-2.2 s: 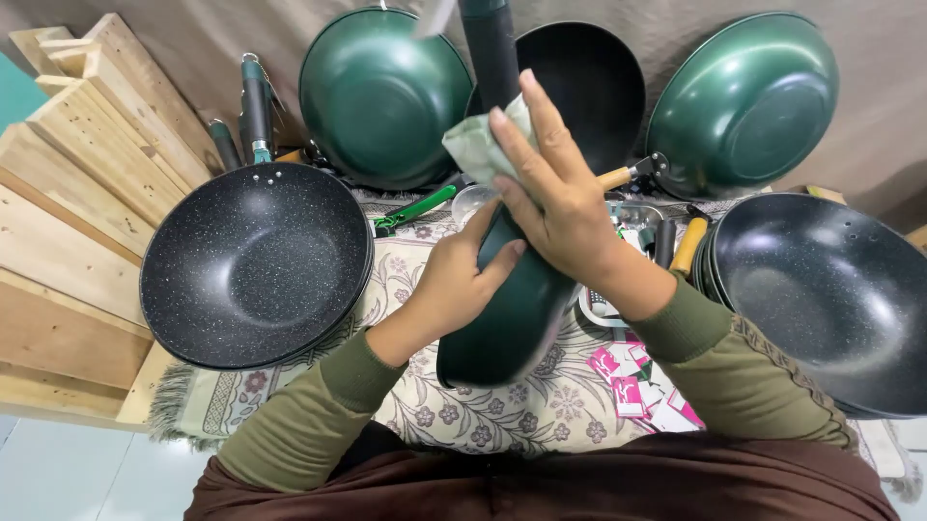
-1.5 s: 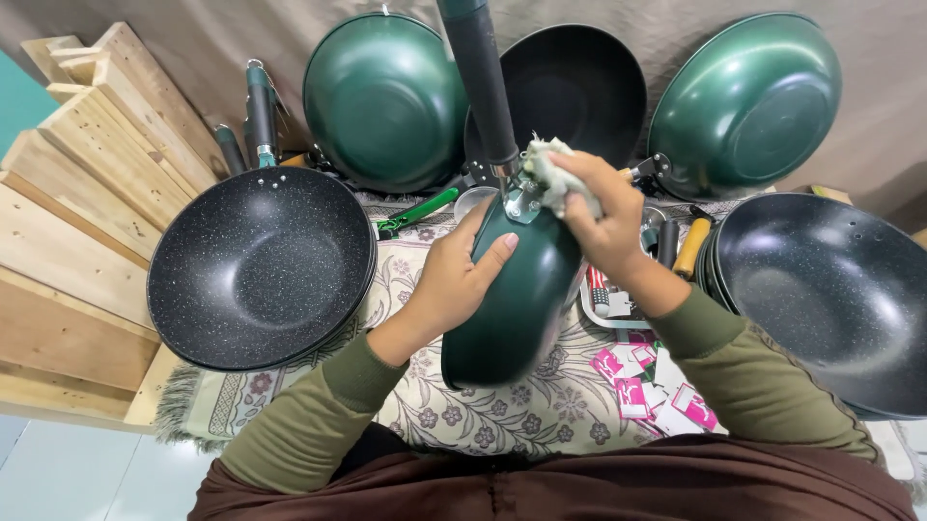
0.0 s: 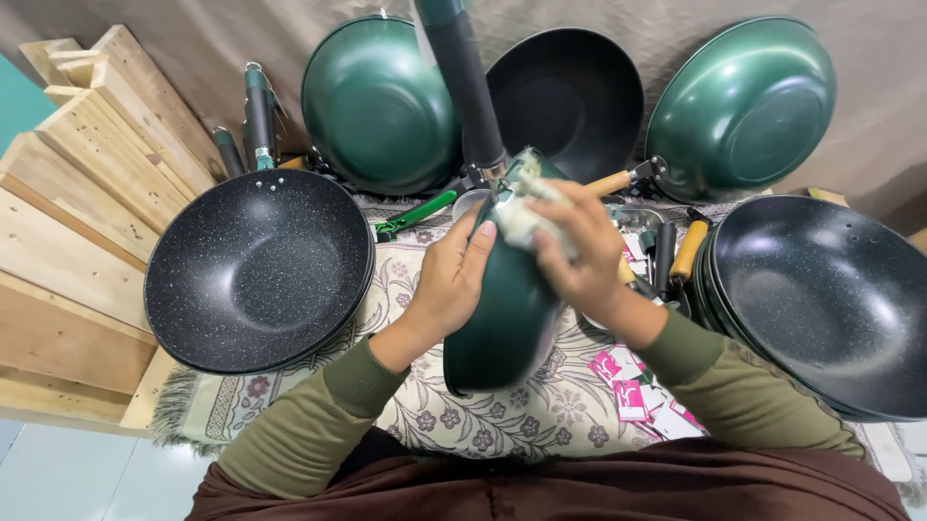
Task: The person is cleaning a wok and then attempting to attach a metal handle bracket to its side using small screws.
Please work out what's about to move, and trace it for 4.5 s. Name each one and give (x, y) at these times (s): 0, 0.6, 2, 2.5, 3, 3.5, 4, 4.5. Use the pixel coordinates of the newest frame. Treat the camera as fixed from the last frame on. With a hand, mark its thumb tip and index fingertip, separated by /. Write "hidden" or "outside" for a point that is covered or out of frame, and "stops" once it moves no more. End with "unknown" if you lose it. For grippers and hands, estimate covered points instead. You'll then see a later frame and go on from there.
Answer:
green wok with long handle: (504, 289) (495, 287) (522, 281) (519, 278) (517, 272) (516, 269) (525, 263) (518, 252)
left hand: (486, 217)/(500, 194) (468, 210)/(479, 184) (506, 265)/(454, 189) (503, 253)/(452, 204) (487, 236)/(444, 202) (488, 233)/(448, 198) (489, 231)/(443, 204) (428, 208)/(430, 187)
right hand: (533, 230)/(527, 200) (528, 258)/(522, 218) (516, 241)/(519, 250) (532, 219)/(510, 199) (523, 245)/(515, 248) (546, 264)/(546, 269) (552, 212)/(543, 209) (607, 296)/(561, 196)

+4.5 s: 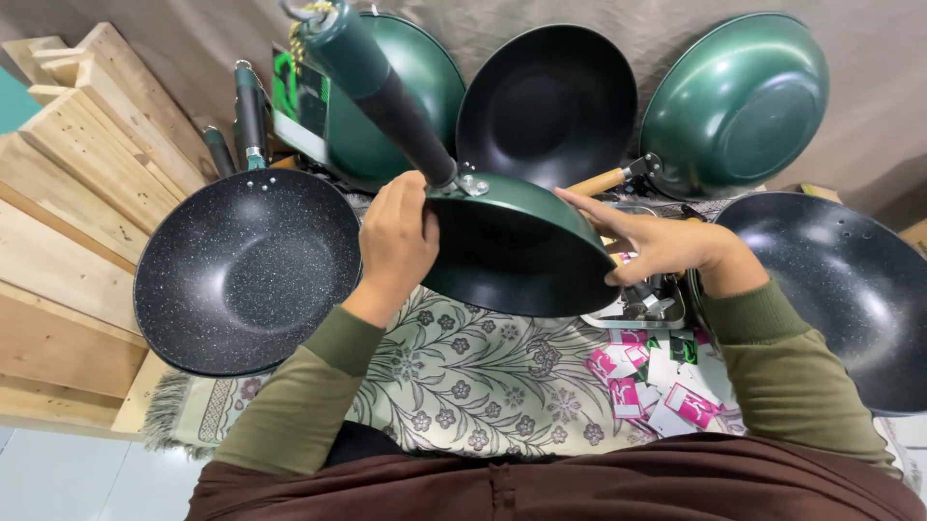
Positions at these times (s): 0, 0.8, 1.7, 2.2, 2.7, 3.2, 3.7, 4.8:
green wok with long handle: (514, 249) (507, 240) (263, 230) (257, 276) (257, 277) (262, 273) (244, 280) (244, 280)
green wok without handle: (826, 297) (826, 297) (826, 297) (826, 297) (826, 297) (826, 297) (826, 297) (808, 309)
left hand: (424, 206)/(426, 185) (411, 232)/(404, 225) (131, 223)/(105, 207) (146, 264)/(130, 262) (163, 280)/(123, 257) (183, 295)/(135, 252) (353, 215)/(344, 185) (737, 277)/(691, 285)
right hand: (604, 292)/(557, 193) (607, 274)/(601, 258) (395, 227)/(388, 215) (365, 257)/(358, 241) (350, 283)/(356, 230) (336, 330)/(339, 294) (396, 306)/(391, 267) (920, 293)/outside

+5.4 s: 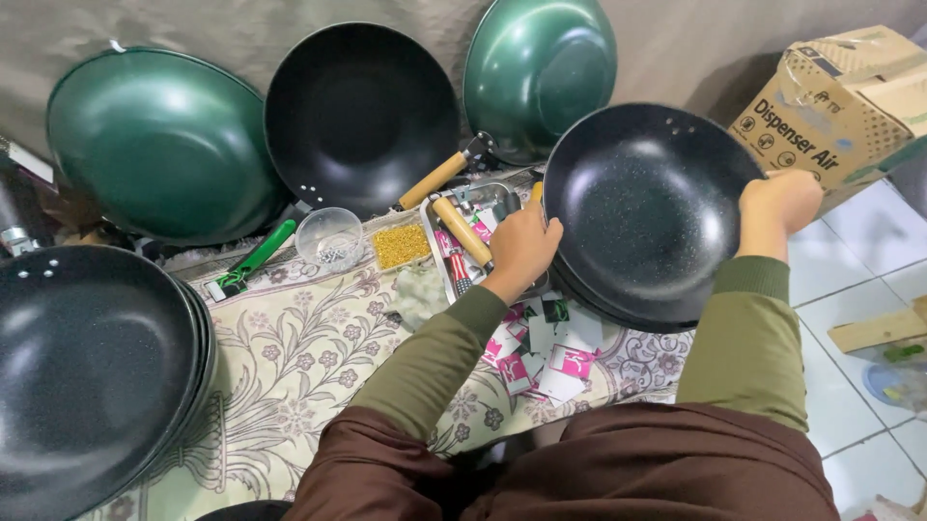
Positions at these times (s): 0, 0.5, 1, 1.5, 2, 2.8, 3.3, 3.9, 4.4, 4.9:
green wok without handle: (655, 213) (482, 190) (375, 328) (375, 363) (368, 363) (349, 377) (342, 375) stops
left hand: (553, 220)/(541, 231) (335, 174)/(317, 183) (261, 294)/(256, 277) (265, 320)/(263, 320) (323, 301)/(309, 258) (344, 298)/(340, 253) (355, 292)/(353, 252) (437, 244)/(439, 228) (458, 226)/(461, 204) (456, 228)/(456, 209)
right hand: (769, 185)/(771, 178) (601, 148)/(600, 122) (463, 276)/(459, 249) (453, 308)/(444, 279) (426, 272)/(426, 259) (439, 312)/(452, 306) (456, 237)/(460, 235) (490, 206)/(482, 199) (476, 209)/(461, 202) (466, 194)/(467, 191)

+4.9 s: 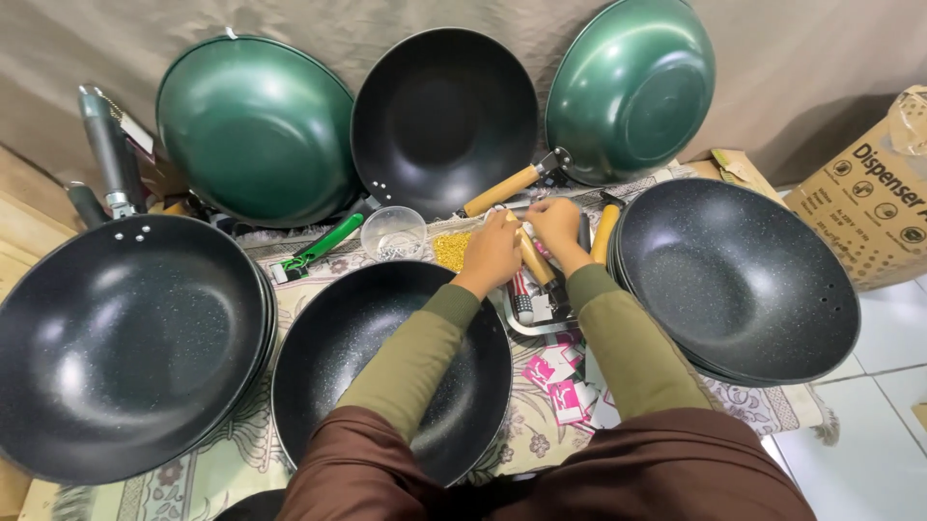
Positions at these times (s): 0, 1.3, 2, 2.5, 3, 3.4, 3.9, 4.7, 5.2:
green wok without handle: (391, 373) (391, 373) (391, 373) (394, 382) (395, 382) (408, 349) (378, 330) (361, 328) (360, 327)
metal handle bracket: hidden (439, 268) (458, 278) (457, 284) (465, 280) (464, 231) (409, 242) (368, 245) (369, 246)
left hand: (518, 247)/(520, 228) (432, 276)/(439, 267) (486, 322)/(430, 279) (529, 356)/(457, 321) (517, 372)/(477, 315) (458, 329)/(471, 303) (375, 268)/(394, 258) (339, 245)/(370, 248) (353, 257)/(374, 256)
right hand: (529, 213)/(530, 210) (445, 281)/(444, 268) (456, 275)/(456, 270) (459, 279)/(462, 282) (465, 273)/(467, 276) (463, 233)/(466, 242) (411, 238)/(416, 250) (367, 242)/(367, 230) (369, 244)/(369, 234)

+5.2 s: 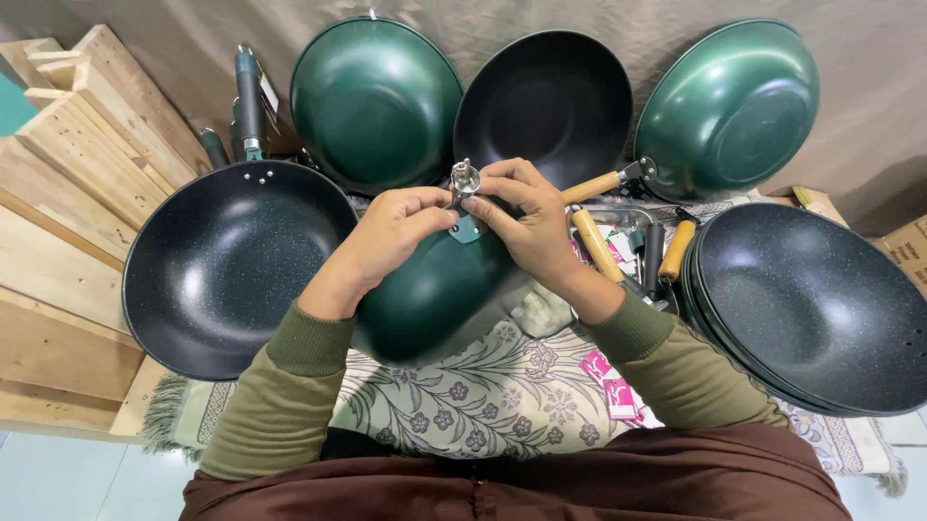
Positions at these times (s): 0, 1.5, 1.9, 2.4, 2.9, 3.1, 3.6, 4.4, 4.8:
green wok without handle: (435, 281) (442, 281) (443, 282) (443, 282) (444, 283) (445, 285) (445, 284) (432, 262) (431, 255)
metal handle bracket: (465, 203) (461, 211) (461, 212) (463, 212) (464, 213) (463, 215) (462, 215) (424, 179) (420, 173)
left hand: (450, 210)/(466, 213) (459, 227)/(466, 227) (435, 216)/(454, 213) (457, 228)/(471, 214) (453, 233)/(462, 220) (452, 238)/(449, 248) (464, 238)/(440, 255) (438, 200)/(435, 205) (437, 192)/(433, 199)
right hand: (465, 201)/(467, 192) (474, 238)/(466, 196) (473, 238)/(465, 196) (474, 241)/(466, 198) (476, 242)/(468, 200) (473, 243)/(465, 202) (470, 233)/(462, 198) (501, 236)/(490, 219) (497, 227)/(502, 222)

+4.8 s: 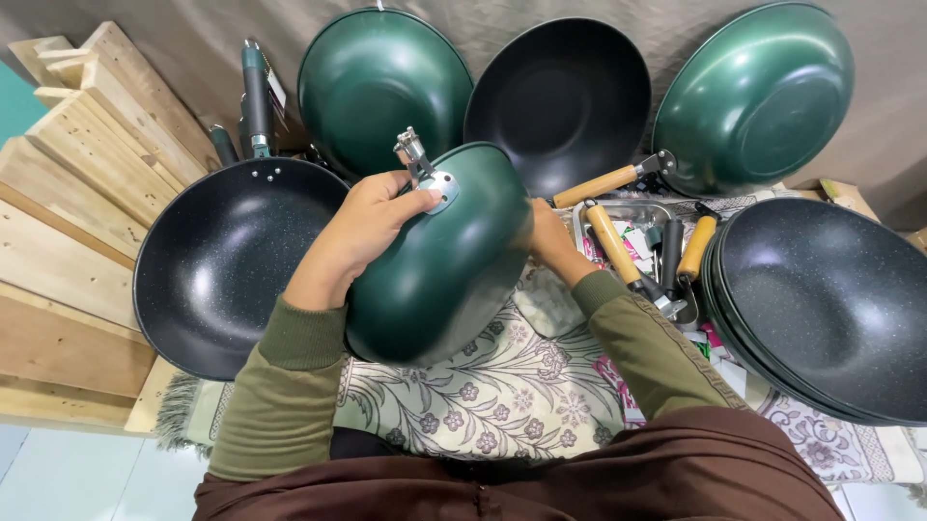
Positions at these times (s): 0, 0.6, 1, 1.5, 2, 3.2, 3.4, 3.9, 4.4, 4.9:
green wok without handle: (439, 258) (438, 257) (440, 258) (437, 263) (438, 265) (453, 270) (455, 271) (477, 290) (488, 295) (493, 301)
metal handle bracket: (427, 172) (426, 171) (431, 172) (430, 177) (429, 179) (454, 188) (458, 192) (497, 230) (515, 246) (524, 255)
clear plastic cup of screws: hidden (548, 214) (551, 226) hidden hidden (561, 236) (561, 236) hidden hidden hidden
left hand: (445, 193)/(441, 199) (446, 186)/(441, 201) (449, 190)/(445, 205) (441, 194)/(437, 209) (439, 193)/(438, 209) (468, 209)/(465, 212) (469, 212)/(468, 214) (490, 253)/(481, 256) (505, 267)/(487, 273) (516, 274)/(493, 283)
right hand: (508, 225)/(513, 219) (550, 217)/(552, 210) (551, 238)/(568, 241) (538, 229)/(542, 225) (545, 240)/(546, 237) (552, 190)/(555, 189) (528, 138)/(534, 133) (499, 233)/(479, 235) (504, 254)/(498, 259) (512, 267)/(510, 267)

